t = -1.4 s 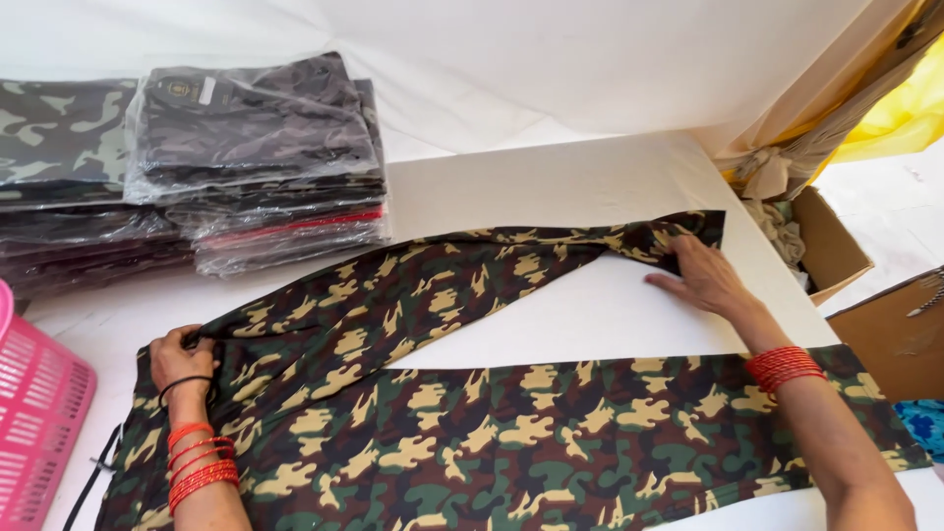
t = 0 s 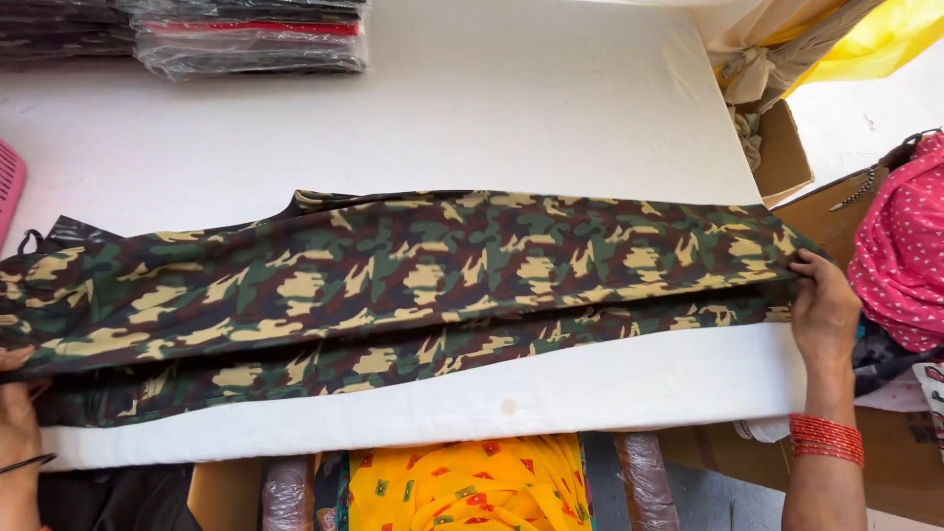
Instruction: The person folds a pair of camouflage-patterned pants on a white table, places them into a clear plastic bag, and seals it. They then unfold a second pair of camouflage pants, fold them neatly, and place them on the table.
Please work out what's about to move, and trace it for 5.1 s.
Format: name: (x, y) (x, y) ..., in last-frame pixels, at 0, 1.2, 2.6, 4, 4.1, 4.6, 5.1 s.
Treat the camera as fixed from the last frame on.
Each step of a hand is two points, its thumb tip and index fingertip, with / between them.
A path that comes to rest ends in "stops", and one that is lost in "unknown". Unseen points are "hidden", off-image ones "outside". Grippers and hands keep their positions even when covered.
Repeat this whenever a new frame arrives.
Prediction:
camouflage pants: (406, 288) (417, 296) (434, 283) (433, 287) (434, 287) (429, 281) (426, 279)
left hand: (34, 395)/(40, 385) (323, 210)/(306, 185) (325, 184)/(312, 184) (368, 214)/(370, 205) (381, 223)/(383, 216) (475, 350)/(470, 338) (463, 357)/(468, 351)
right hand: (806, 279)/(800, 272) (732, 244)/(743, 213) (773, 236)/(785, 228) (787, 249)/(814, 237) (787, 250)/(818, 238) (791, 251)/(820, 244) (794, 250)/(816, 248)

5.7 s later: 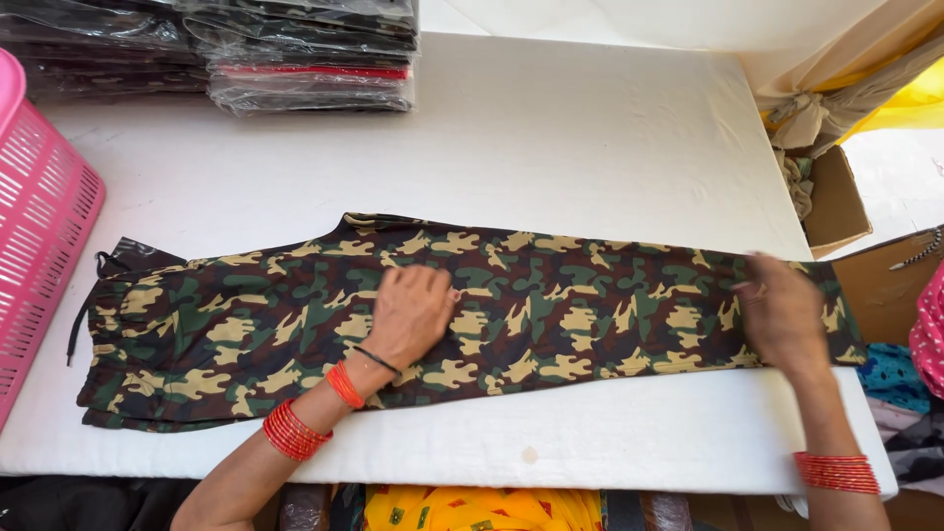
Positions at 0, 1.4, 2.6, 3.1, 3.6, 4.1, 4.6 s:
left hand: (459, 303)/(446, 295) (247, 292)/(214, 255) (364, 216)/(371, 202) (448, 287)/(442, 242) (362, 218)/(360, 191) (339, 250)/(348, 242) (343, 258)/(343, 254)
right hand: (744, 290)/(756, 259) (765, 264)/(787, 241) (768, 268)/(785, 248) stops

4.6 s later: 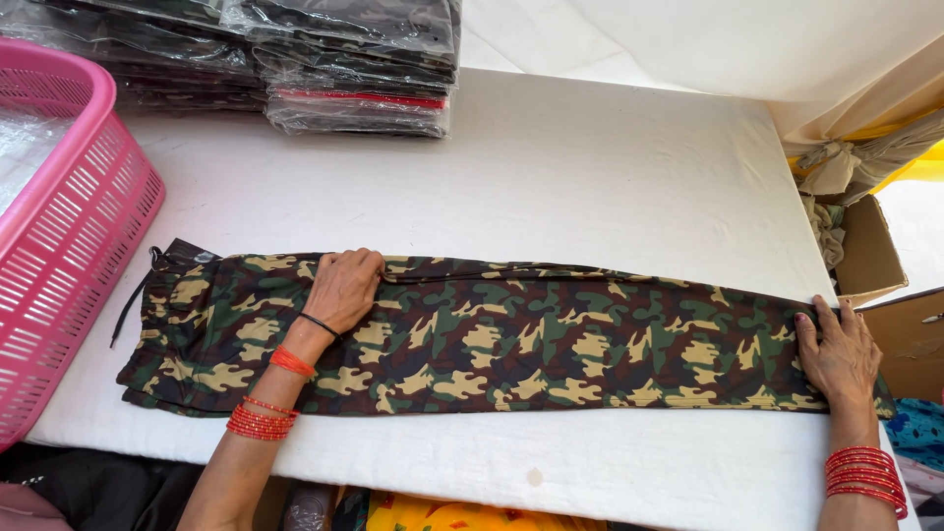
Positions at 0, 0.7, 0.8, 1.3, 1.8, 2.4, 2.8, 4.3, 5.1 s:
camouflage pants: (484, 336) (484, 331) (484, 331) (484, 331) (470, 336) (459, 338) (372, 328) (413, 333) (484, 341)
left hand: (376, 272)/(376, 269) (454, 278)/(459, 242) (458, 278)/(461, 241) (481, 294)/(490, 257) (485, 296)/(491, 258) (482, 275)/(482, 242) (430, 278)/(444, 286) (379, 304)/(376, 267) (450, 321)/(434, 267)
right hand: (800, 316)/(816, 296) (799, 309)/(832, 282) (756, 303)/(787, 271) (662, 307)/(679, 264) (822, 322)/(879, 328) (787, 305)/(787, 295) (467, 383)/(451, 346) (560, 413)/(600, 424) (624, 434)/(608, 386)

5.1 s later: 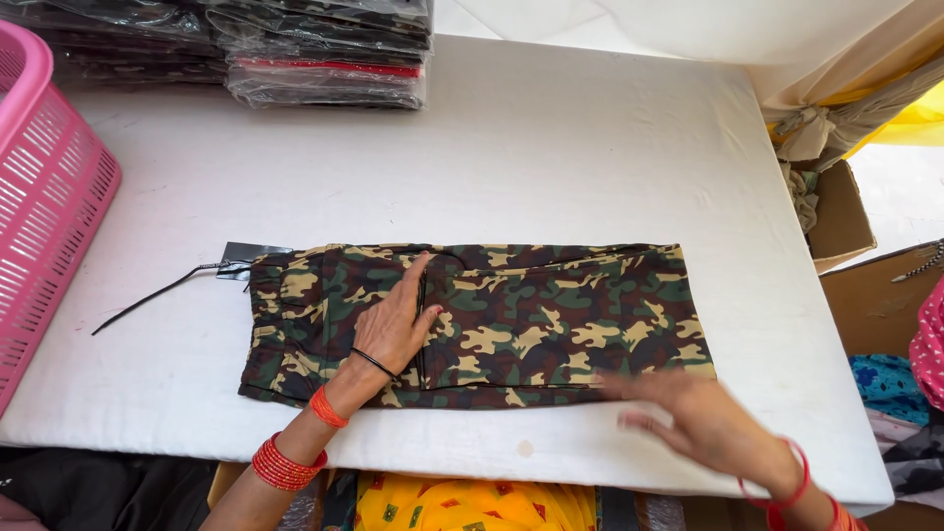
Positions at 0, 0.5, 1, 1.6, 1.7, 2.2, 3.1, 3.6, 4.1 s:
camouflage pants: (472, 324) (471, 324) (478, 323) (482, 327) (483, 327) (386, 325) (359, 318) (357, 320) (361, 328)
left hand: (437, 306)/(419, 251) (434, 291)/(438, 258) (489, 300)/(469, 257) (493, 286)/(483, 255) (486, 284)/(481, 257) (446, 330)/(474, 310) (368, 454)/(398, 442) (339, 326)/(298, 283) (286, 324)/(239, 285)
right hand: (617, 410)/(600, 364) (639, 258)/(653, 235) (667, 289)/(700, 271) (710, 277)/(693, 259) (704, 262)/(686, 240) (308, 269)/(323, 243) (285, 364)/(267, 333) (455, 432)/(426, 390) (437, 283)/(460, 231)

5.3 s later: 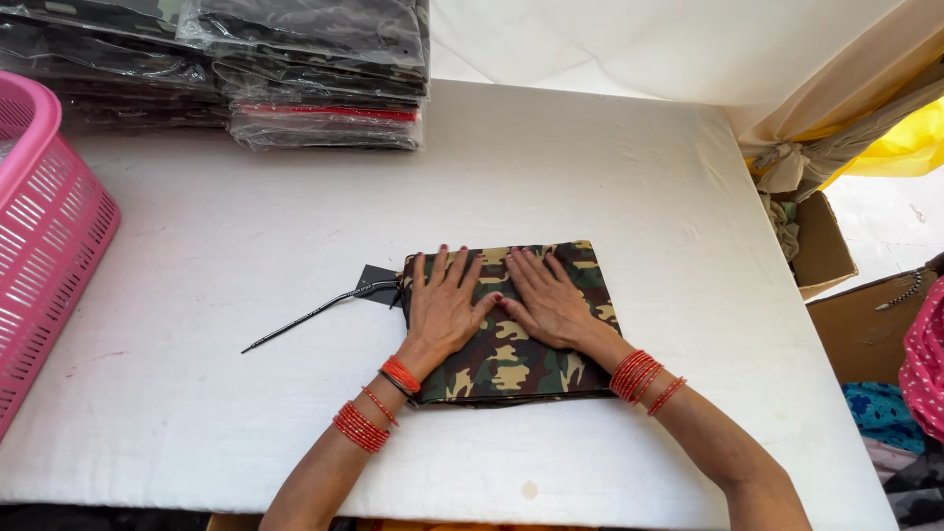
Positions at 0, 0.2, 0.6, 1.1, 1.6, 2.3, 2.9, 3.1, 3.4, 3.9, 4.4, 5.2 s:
camouflage pants: (509, 322) (515, 322) (515, 322) (515, 322) (518, 318) (655, 340) (469, 285) (464, 290) stops
left hand: (495, 293)/(476, 253) (445, 279)/(431, 247) (441, 281)/(424, 241) (490, 432)/(491, 348) (463, 377)/(478, 356) (584, 327)/(661, 288) (460, 367)/(457, 334) (458, 375)/(453, 342) (461, 374)/(460, 347) (504, 389)/(516, 360) (503, 390)/(519, 361) (494, 374)/(496, 358)
right hand: (509, 301)/(515, 255) (560, 277)/(578, 236) (594, 316)/(613, 276) (582, 388)/(586, 326) (611, 408)/(607, 350) (773, 287)/(773, 276) (427, 193)/(423, 183) (436, 228)/(424, 213) (561, 392)/(540, 386) (570, 425)/(561, 422) (534, 311)/(543, 298) (547, 310)/(540, 287)

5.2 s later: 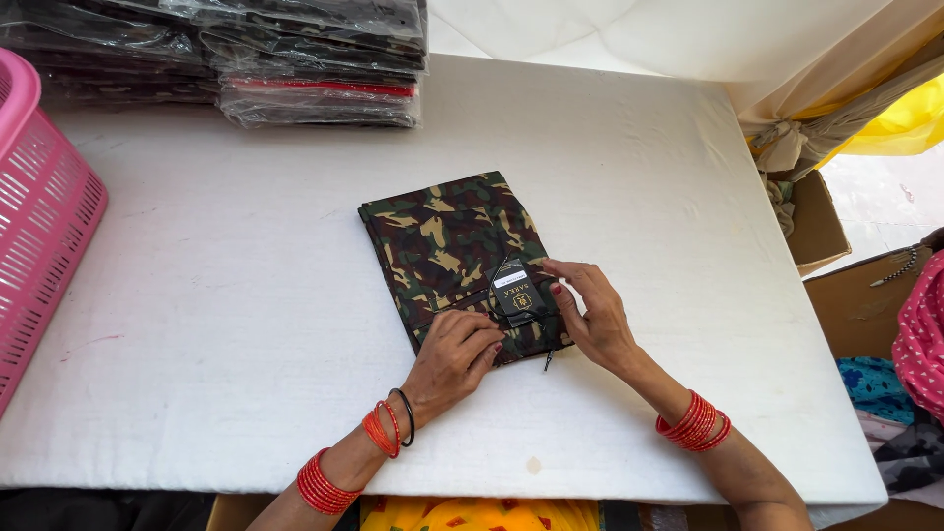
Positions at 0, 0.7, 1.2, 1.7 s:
left hand: (498, 353)/(500, 338) outside unknown
right hand: (552, 289)/(545, 266) (507, 337)/(502, 293) (504, 323)/(501, 288) (494, 323)/(491, 287)

